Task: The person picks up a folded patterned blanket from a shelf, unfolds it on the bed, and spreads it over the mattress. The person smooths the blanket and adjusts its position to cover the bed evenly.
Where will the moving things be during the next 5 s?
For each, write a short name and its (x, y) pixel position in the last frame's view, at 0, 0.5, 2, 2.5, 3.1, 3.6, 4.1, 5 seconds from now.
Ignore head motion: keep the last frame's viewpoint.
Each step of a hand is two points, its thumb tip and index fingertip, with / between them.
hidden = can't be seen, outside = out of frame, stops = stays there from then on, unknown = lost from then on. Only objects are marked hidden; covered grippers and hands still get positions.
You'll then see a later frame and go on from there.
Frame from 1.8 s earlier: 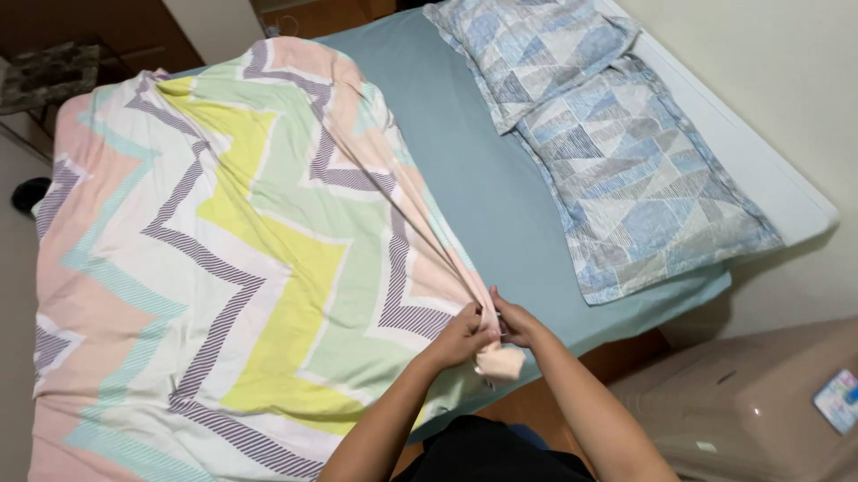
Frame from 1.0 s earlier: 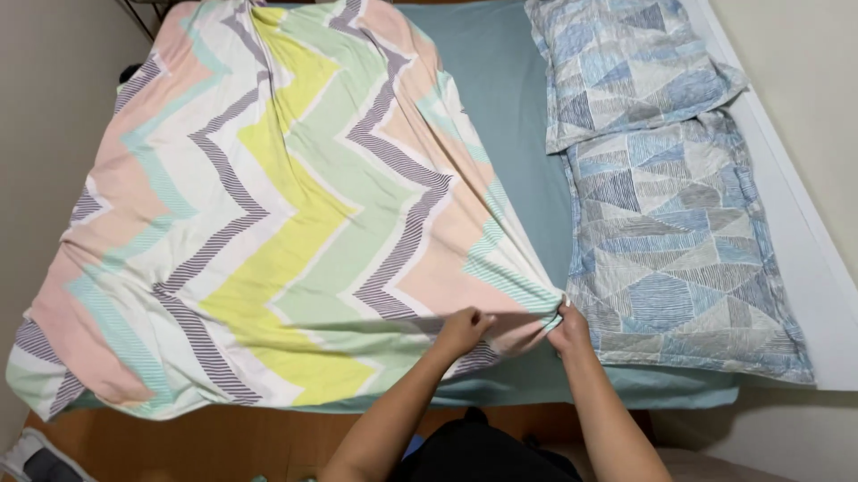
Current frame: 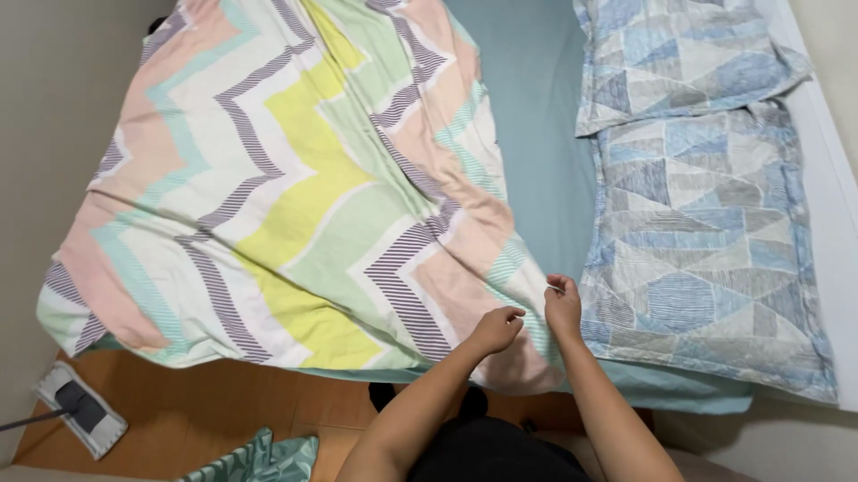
left hand: (524, 319)/(524, 310) (391, 301)/(397, 294) (84, 314)/(92, 303) (38, 311)/(52, 302) (1, 335)/(20, 326) outside outside/(2, 394) outside/(6, 377)
right hand: (548, 289)/(550, 277) (442, 286)/(438, 279) (165, 280)/(169, 269) (120, 272)/(128, 262) (82, 313)/(101, 303) (59, 321)/(80, 312) (72, 385)/(96, 376) (41, 430)/(69, 426)

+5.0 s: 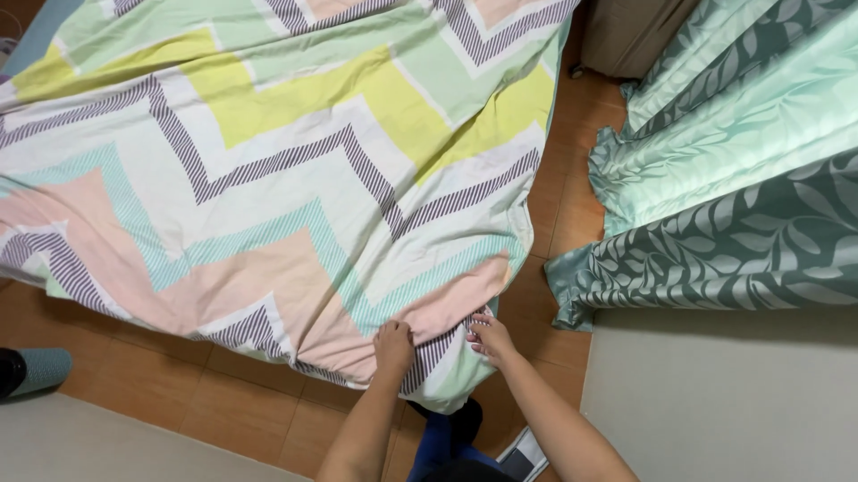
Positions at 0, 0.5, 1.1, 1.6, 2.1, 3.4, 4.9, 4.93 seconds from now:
pastel zigzag patterned blanket: (308, 167) (294, 182) (331, 185) (287, 58) stops
left hand: (409, 337)/(407, 334) (416, 328)/(413, 328) (489, 415)/(485, 413) (482, 394)/(478, 390) (336, 365)/(339, 356) outside outside outside
right hand: (471, 326)/(473, 317) (463, 331)/(468, 321) (540, 427)/(540, 428) (484, 367)/(482, 351) (365, 344)/(367, 325) (66, 270)/(78, 252) outside outside

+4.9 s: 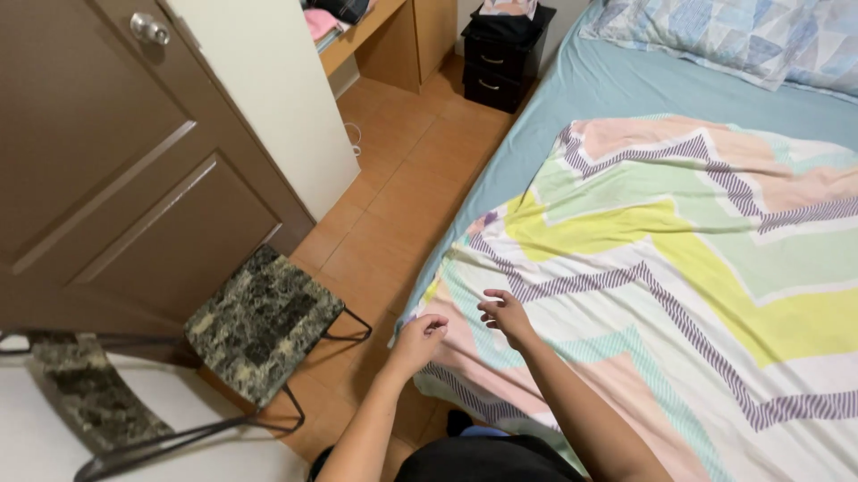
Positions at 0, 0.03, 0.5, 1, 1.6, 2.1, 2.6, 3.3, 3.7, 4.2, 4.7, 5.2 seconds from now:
pastel zigzag patterned blanket: (664, 288) (664, 288) (664, 288) (664, 288) (664, 288) (664, 288) (664, 288) (705, 254) (721, 249) (728, 254) (721, 246) (695, 213)
left hand: (446, 327)/(447, 320) (446, 318)/(446, 311) (466, 237)/(469, 236) (493, 207)/(497, 208) (544, 198)/(547, 203) (578, 198)/(581, 204) (569, 235)/(573, 222) (588, 208)/(588, 216) (600, 195)/(600, 207) (559, 217)/(558, 219) (536, 187)/(544, 193) (549, 170)/(556, 173)
right hand: (483, 302)/(485, 291) (482, 294)/(484, 283) (496, 229)/(502, 226) (517, 240)/(526, 238) (561, 231)/(573, 237) (573, 233)/(583, 240) (547, 265)/(555, 272) (524, 249)/(552, 266) (553, 256)/(570, 254) (528, 298)/(536, 296) (492, 269)/(499, 273) (530, 198)/(534, 207)

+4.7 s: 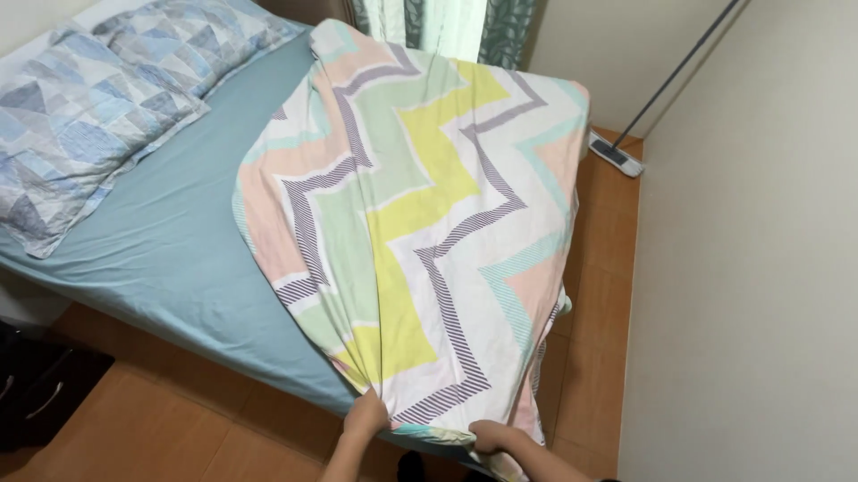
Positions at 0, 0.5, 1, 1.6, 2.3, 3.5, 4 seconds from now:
pastel zigzag patterned blanket: (422, 221) (389, 240) (377, 239) (408, 212) (380, 197) (339, 217) (285, 222)
left hand: (384, 406)/(383, 392) (361, 391)/(356, 379) (309, 378)/(311, 370) (328, 342)/(321, 339) (294, 308)/(297, 311) (228, 341)/(234, 340) (186, 302)/(211, 314)
right hand: (478, 449)/(473, 437) (409, 414)/(413, 405) (360, 416)/(365, 406) (380, 393)/(381, 384) (376, 378)/(376, 373) (236, 322)/(256, 326) (138, 318)/(149, 332)

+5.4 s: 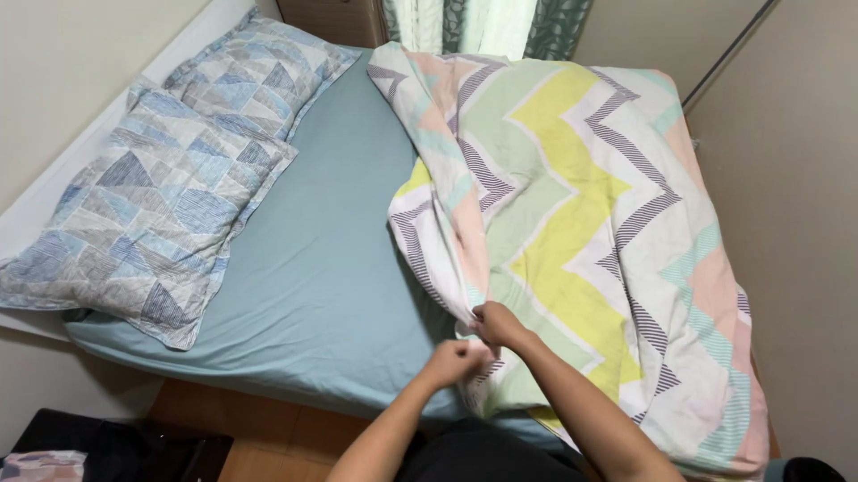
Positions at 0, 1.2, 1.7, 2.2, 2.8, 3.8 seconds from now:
left hand: (482, 353)/(482, 357) (486, 347)/(482, 346) (452, 314)/(449, 312) (456, 316)/(455, 324) (455, 297)/(454, 298) (466, 320)/(469, 309)
right hand: (471, 321)/(478, 321) (463, 307)/(478, 298) (479, 331)/(476, 328) (481, 344)/(471, 340) (540, 305)/(544, 303) (501, 325)/(497, 314)

